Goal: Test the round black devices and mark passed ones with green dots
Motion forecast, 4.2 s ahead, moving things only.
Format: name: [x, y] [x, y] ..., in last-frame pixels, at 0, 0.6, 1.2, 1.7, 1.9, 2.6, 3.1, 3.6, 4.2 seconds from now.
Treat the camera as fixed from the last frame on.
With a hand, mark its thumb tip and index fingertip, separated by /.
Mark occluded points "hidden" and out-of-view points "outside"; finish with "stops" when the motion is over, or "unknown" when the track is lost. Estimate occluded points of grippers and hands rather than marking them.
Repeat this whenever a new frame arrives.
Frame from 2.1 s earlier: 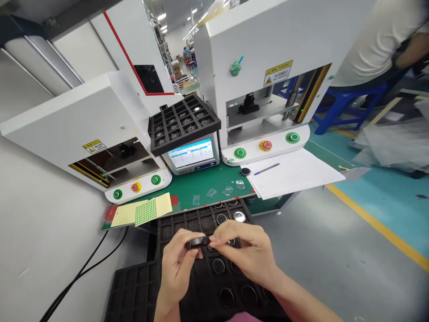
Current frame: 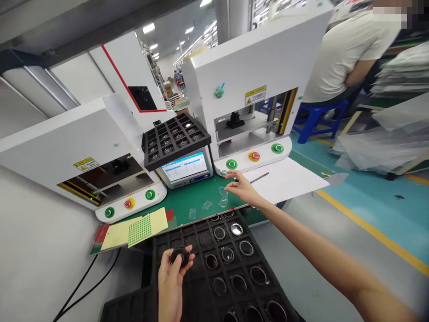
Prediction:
round black device: [179, 258] [193, 243] [196, 244] [196, 244] [198, 245] [205, 238] stops
round black device: [240, 181] [240, 181] [240, 181] [240, 181] [240, 181] [240, 181] [240, 181] [237, 172] [216, 241]
clear film with blue tab: [223, 191] [200, 255] [199, 248] [198, 245] [200, 245] hidden hidden hidden hidden
left hand: [183, 250]/[182, 251] [185, 241]/[199, 238] [191, 245]/[202, 239] [194, 243]/[201, 239] [195, 243]/[199, 243] [207, 239]/[209, 236] [225, 195]/[227, 198] [250, 170]/[246, 171] [222, 240]/[222, 236]
right hand: [224, 185]/[225, 173] [209, 242]/[219, 224] [206, 244]/[215, 230] [206, 242]/[215, 231] [202, 245]/[215, 225] [231, 239]/[233, 239] [235, 233]/[235, 235] [236, 228]/[234, 231] [241, 235]/[249, 229]

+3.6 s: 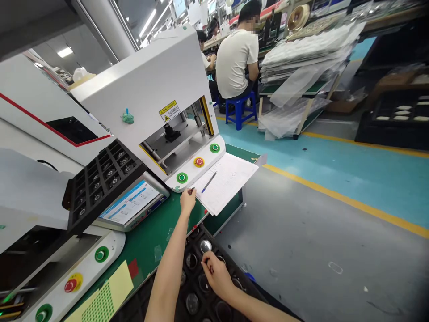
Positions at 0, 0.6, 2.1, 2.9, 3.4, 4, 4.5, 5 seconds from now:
round black device: [190, 191] [172, 315] outside outside outside outside outside outside
clear film with blue tab: [190, 227] [190, 227] [190, 227] [190, 227] [190, 227] [188, 229] outside outside
left hand: [197, 188]/[196, 189] outside/[169, 316] outside outside outside outside outside outside
right hand: [203, 261]/[202, 265] [181, 313]/[185, 301] outside outside outside [183, 230]/[179, 224] outside outside

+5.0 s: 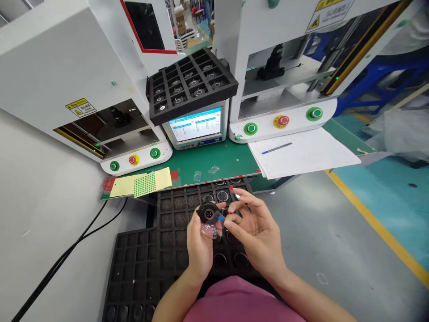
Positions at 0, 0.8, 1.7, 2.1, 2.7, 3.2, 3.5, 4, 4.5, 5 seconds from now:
round black device: [209, 213] [211, 218] [202, 186] [206, 186] stops
round black device: hidden hidden hidden hidden hidden hidden hidden [145, 321] [178, 247] [193, 231]
clear film with blue tab: hidden hidden hidden hidden hidden hidden hidden hidden [176, 246] [238, 178]
left hand: [199, 211]/[216, 207] [200, 218]/[217, 210] [207, 188]/[205, 187] [208, 190]/[207, 186] [207, 193]/[209, 190] [150, 252]/[149, 248] outside [147, 307]/[144, 308] [166, 248]/[184, 239] [187, 230]/[196, 224]
right hand: [227, 219]/[239, 203] [226, 219]/[242, 198] [227, 216]/[224, 218] [228, 217]/[225, 218] [227, 219]/[227, 220] [228, 223]/[232, 225] [227, 225]/[233, 229] [227, 226]/[233, 228] [190, 240]/[189, 220] [237, 177]/[246, 167]

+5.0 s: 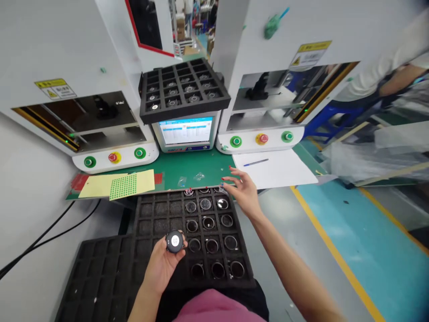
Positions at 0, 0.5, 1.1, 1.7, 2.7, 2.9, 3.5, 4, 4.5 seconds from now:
round black device: [174, 241] [174, 244] [186, 255] [183, 250] [189, 280] [186, 283] [183, 275] [193, 276] [194, 276]
clear film with blue tab: [223, 188] [218, 177] stops
left hand: [169, 241]/[178, 234] [168, 242]/[177, 229] [175, 260]/[183, 250] [193, 268]/[178, 235] [206, 312]/[191, 250] [204, 315]/[192, 252] [199, 312]/[178, 243] outside/[192, 249] outside/[191, 251]
right hand: [222, 188]/[231, 178] [219, 168]/[223, 164] [192, 253]/[197, 225] [186, 250]/[185, 222] [199, 244]/[220, 220] [196, 248]/[218, 218] [207, 262]/[217, 228] [200, 282]/[203, 240] [197, 282]/[201, 237]

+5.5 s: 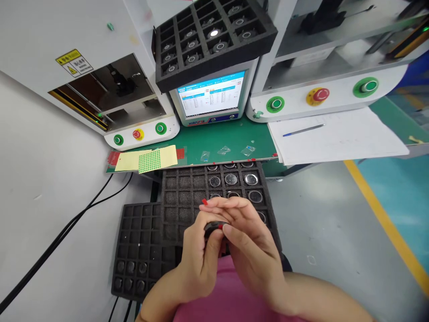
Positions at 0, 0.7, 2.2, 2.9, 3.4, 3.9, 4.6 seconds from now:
round black device: [214, 228] [235, 233] [241, 258] [191, 154] [191, 159] stops
left hand: [220, 231]/[231, 232] [241, 239]/[252, 226] [231, 231]/[245, 251] [193, 147]/[188, 145] [160, 200]/[158, 197] [146, 274]/[142, 273] [142, 268]/[139, 268]
right hand: [225, 221]/[225, 208] [240, 228]/[250, 216] [255, 258]/[295, 239] [295, 192]/[308, 195] [212, 220]/[218, 216] stops

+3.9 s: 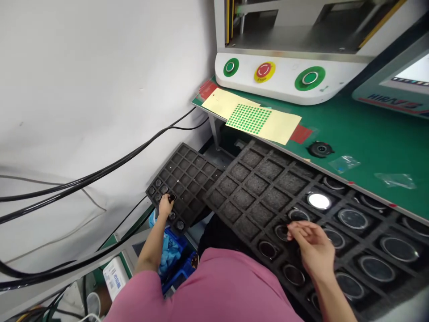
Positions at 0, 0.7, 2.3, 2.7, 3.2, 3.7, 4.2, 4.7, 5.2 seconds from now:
round black device: [170, 197] [169, 195] [325, 210] outside hidden hidden hidden hidden hidden
left hand: [174, 198]/[171, 195] [175, 193]/[171, 190] [358, 223]/[323, 199] outside unknown
right hand: [288, 226]/[297, 225] [290, 226]/[297, 225] outside unknown

